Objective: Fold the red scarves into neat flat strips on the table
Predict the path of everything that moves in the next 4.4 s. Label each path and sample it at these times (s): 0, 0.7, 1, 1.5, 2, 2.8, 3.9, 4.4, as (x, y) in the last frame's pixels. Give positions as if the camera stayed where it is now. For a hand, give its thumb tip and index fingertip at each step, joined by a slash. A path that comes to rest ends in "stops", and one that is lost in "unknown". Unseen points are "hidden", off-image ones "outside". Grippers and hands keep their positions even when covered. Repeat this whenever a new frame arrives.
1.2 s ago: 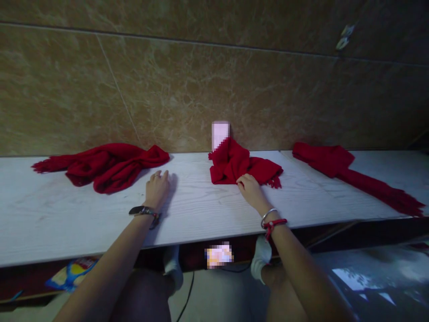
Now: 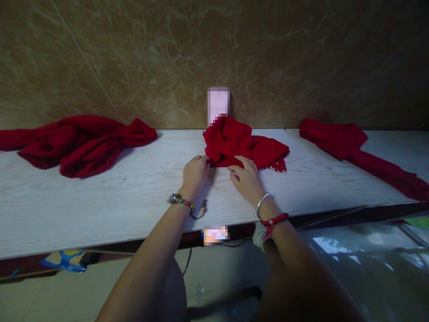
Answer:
left hand: (206, 163)/(208, 162) (209, 164)/(211, 161) (206, 163)/(208, 161) (206, 162)/(207, 162) (207, 163)/(208, 162) (210, 165)/(215, 167) (218, 168)/(222, 171) (216, 168)/(221, 170)

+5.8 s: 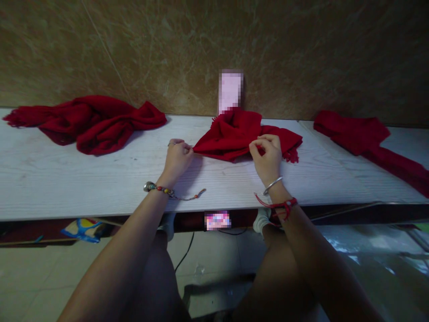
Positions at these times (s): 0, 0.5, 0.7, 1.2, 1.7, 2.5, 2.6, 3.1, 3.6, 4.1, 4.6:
red fringed scarf: (240, 137) (239, 137) (239, 138) (238, 138) (239, 139) (239, 142) (239, 142) (238, 145) (239, 146) (237, 144) (235, 143)
left hand: (190, 149)/(194, 152) (187, 148)/(190, 150) (186, 148)/(190, 150) (183, 148)/(186, 151) (176, 148)/(179, 152) (166, 150)/(169, 151) (168, 149)/(171, 151) (179, 149)/(177, 151) (179, 151)/(179, 153) (165, 146)/(166, 146) (165, 146)/(165, 147)
right hand: (250, 144)/(248, 147) (251, 144)/(249, 147) (253, 143)/(250, 146) (257, 140)/(254, 144) (266, 138)/(264, 140) unknown

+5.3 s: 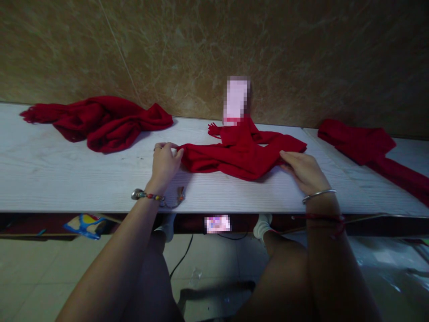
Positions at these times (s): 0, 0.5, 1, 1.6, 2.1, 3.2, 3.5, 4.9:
red fringed scarf: (240, 154) (239, 148) (238, 160) (238, 162) (237, 162) (236, 163) (236, 163) (231, 159)
right hand: (275, 152)/(277, 156) (289, 150)/(292, 156) (273, 155)/(275, 163) (256, 170)/(255, 168) (262, 164)/(260, 160) (279, 158)/(277, 161) (269, 157)/(264, 153) (302, 148)/(299, 150)

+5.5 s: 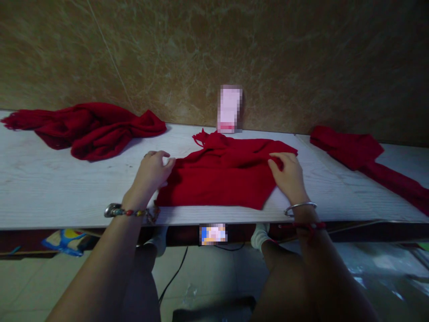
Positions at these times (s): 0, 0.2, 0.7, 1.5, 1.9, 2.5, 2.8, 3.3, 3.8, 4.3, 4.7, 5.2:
left hand: (173, 159)/(169, 158) (184, 162)/(185, 161) (188, 161)/(191, 161) (188, 157)/(192, 159) (191, 159)/(196, 160) (152, 150)/(156, 150) (161, 167)/(160, 170) (191, 158)/(193, 156) (197, 162)/(198, 158) (194, 157)/(196, 158) (192, 156)/(195, 156) (172, 149)/(174, 148)
right hand: (270, 161)/(266, 157) (257, 157)/(250, 152) (251, 154)/(246, 151) (249, 158)/(245, 152) (240, 163)/(236, 164) (293, 157)/(292, 162) (275, 163)/(274, 165) (248, 157)/(243, 149) (240, 161)/(227, 154) (232, 155)/(226, 151) (239, 157)/(235, 159) (275, 154)/(273, 153)

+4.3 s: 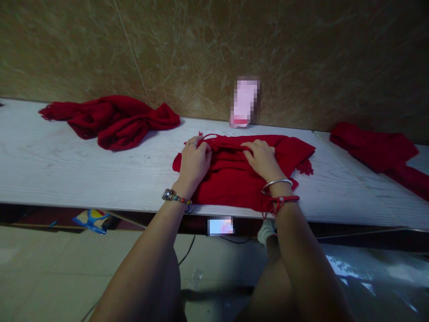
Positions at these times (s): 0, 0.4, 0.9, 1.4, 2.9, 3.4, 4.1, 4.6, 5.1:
left hand: (207, 151)/(209, 152) (206, 150)/(208, 150) (187, 142)/(189, 142) (175, 154)/(177, 155) (184, 155)/(178, 166) (199, 156)/(196, 163) (168, 130)/(168, 134) (183, 145)/(182, 151) (224, 181)/(221, 154)
right hand: (245, 150)/(238, 146) (253, 153)/(248, 154) (291, 151)/(289, 150) (295, 161)/(293, 162) (284, 160)/(283, 171) (272, 152)/(270, 152) (323, 148)/(318, 149) (287, 162)/(288, 164) (273, 125)/(271, 128)

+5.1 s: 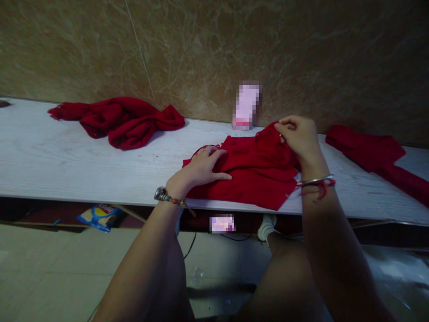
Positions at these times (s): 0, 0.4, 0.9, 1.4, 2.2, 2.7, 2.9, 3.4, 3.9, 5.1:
red fringed scarf: (245, 167) (251, 166) (250, 165) (236, 162) (231, 161) (226, 164) (227, 163) (233, 163) (225, 169) (227, 166)
left hand: (230, 178)/(226, 154) (225, 171)/(231, 167) (220, 149)/(221, 150) (196, 143)/(198, 142) (196, 133)/(199, 136) (166, 143)/(168, 138) (170, 134)/(172, 124) (207, 159)/(214, 156) (157, 138)/(144, 122) (198, 167)/(199, 165)
right hand: (275, 128)/(273, 130) (291, 158)/(285, 155) (283, 165)/(279, 165) (270, 173)/(262, 165) (273, 167)/(269, 168) (285, 170)/(276, 157) (265, 172)/(257, 162) (261, 165)/(255, 160) (269, 166)/(265, 161) (265, 157)/(258, 153)

